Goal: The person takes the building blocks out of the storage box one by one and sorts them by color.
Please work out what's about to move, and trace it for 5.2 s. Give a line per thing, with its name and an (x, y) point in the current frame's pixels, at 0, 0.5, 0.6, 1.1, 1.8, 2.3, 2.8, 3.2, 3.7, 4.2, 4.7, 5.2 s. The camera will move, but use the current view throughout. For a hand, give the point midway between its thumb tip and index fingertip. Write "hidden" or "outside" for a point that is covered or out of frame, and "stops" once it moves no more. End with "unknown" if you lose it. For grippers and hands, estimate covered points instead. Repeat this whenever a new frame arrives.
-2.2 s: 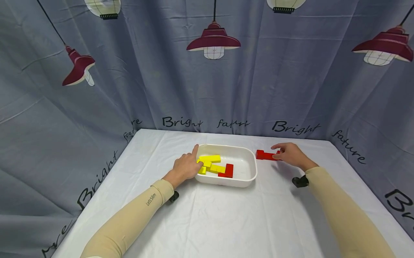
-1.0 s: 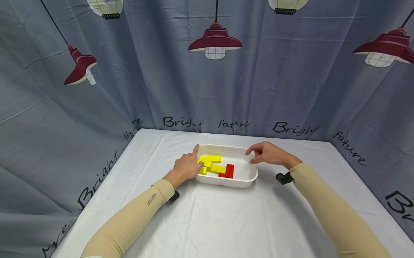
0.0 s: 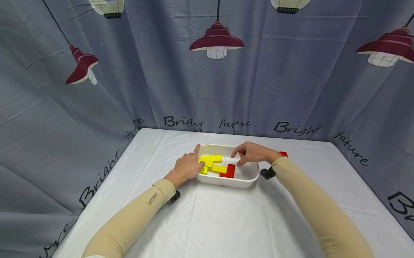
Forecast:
long red block: (231, 171) (231, 171) (231, 171) (231, 171) (231, 171) (231, 171) (231, 171) (231, 170) (234, 165) (241, 159) (250, 151) (263, 151)
right hand: (240, 162) (237, 164) (237, 164) (236, 165) (236, 169) (237, 169) (238, 169) (240, 168) (244, 163) (252, 158) (260, 152) (272, 152)

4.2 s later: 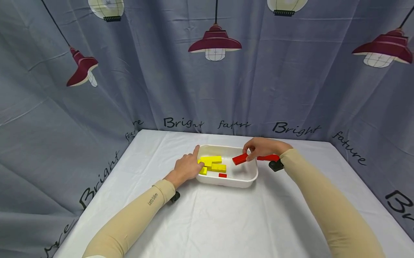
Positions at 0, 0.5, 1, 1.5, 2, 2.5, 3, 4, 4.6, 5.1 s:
long red block: (240, 159) (248, 151) (261, 151) (267, 157) (265, 161) stops
right hand: (251, 158) (259, 152) (271, 152) (275, 158) (275, 163) (274, 164) (274, 164) (273, 162) (267, 160) (259, 158)

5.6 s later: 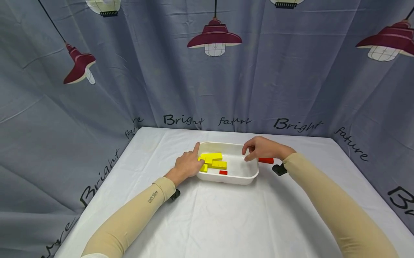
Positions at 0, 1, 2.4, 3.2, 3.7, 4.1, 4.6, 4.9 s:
small red cube: (223, 173) (223, 173) (225, 171) (225, 170) (228, 166) (235, 162) (246, 156) (252, 152)
right hand: (249, 158) (235, 165) (233, 167) (233, 170) (236, 166) (242, 162) (255, 157) (261, 152)

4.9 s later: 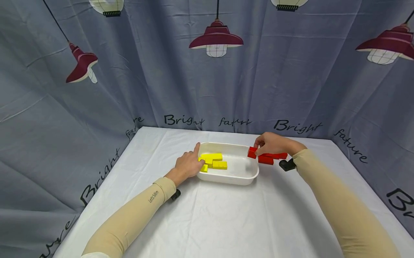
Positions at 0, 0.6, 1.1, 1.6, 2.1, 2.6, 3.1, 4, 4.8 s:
small red cube: (252, 153) (269, 154) (278, 158) stops
right hand: (262, 153) (277, 154) (285, 158) (287, 161) (285, 160) (285, 159) (278, 157) (256, 153) (239, 155)

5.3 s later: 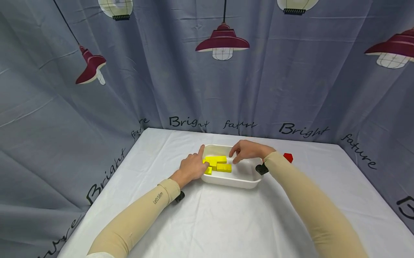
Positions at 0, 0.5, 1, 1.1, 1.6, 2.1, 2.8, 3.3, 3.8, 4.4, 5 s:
long yellow block: (224, 168) (224, 168) (224, 168) (224, 167) (225, 167) (232, 165) (246, 163) (257, 162) (267, 165) (276, 170) (272, 178)
right hand: (237, 161) (235, 166) (234, 168) (234, 169) (235, 169) (243, 166) (257, 164) (269, 165) (278, 168) (287, 172) (282, 180)

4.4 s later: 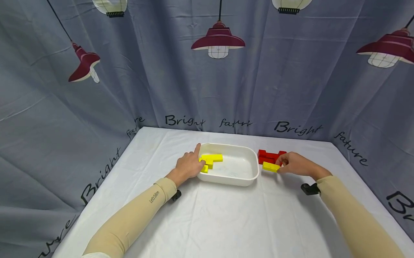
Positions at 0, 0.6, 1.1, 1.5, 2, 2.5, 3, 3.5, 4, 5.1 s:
long yellow block: (271, 168) (268, 175) (267, 176) (267, 176) (267, 176) (267, 176) (267, 176) (267, 176) (267, 176) hidden
right hand: (282, 170) (277, 177) (277, 178) (276, 176) (272, 167) (262, 161) (249, 159) (237, 158) (228, 159) (216, 163)

